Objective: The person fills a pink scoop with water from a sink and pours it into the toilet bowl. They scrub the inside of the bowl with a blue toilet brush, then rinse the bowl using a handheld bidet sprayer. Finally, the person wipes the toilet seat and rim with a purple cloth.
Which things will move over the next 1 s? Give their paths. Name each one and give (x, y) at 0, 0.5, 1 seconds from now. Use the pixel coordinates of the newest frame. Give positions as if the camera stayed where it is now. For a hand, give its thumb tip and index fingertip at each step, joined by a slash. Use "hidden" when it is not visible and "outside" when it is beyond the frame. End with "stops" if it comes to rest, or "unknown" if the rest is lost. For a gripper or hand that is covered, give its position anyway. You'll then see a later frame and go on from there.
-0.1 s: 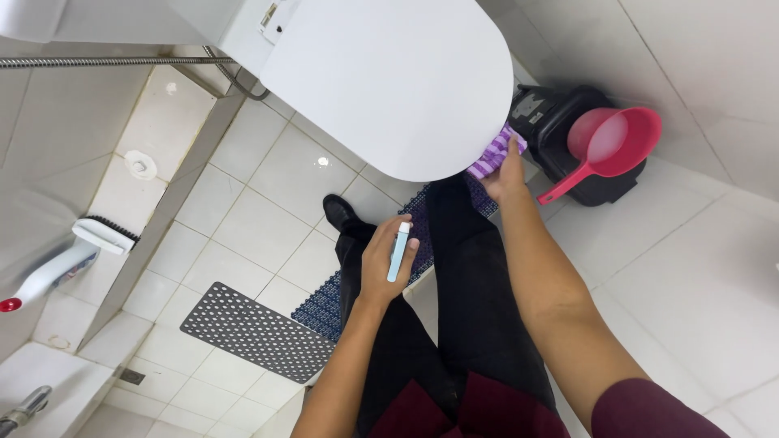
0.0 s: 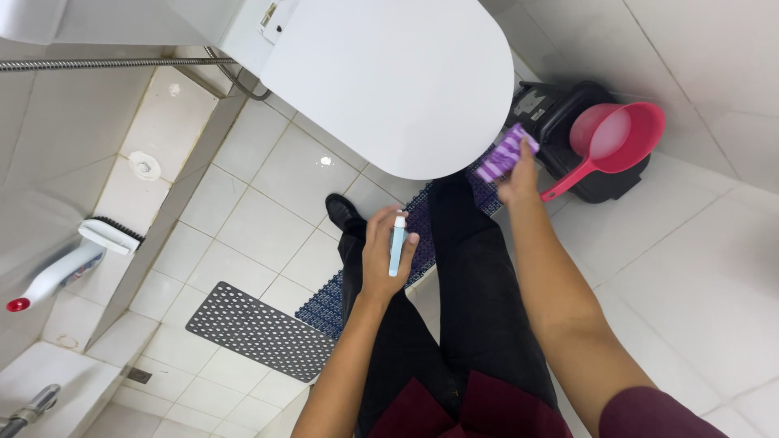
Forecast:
purple striped cloth: (506, 155) (539, 175) (614, 141)
light blue spray bottle: (396, 246) (423, 135) (478, 88)
left hand: (416, 232)/(405, 214) (446, 120)/(411, 106) (533, 147)/(504, 140)
right hand: (527, 139)/(506, 137) (577, 144)/(543, 137) (647, 119)/(601, 110)

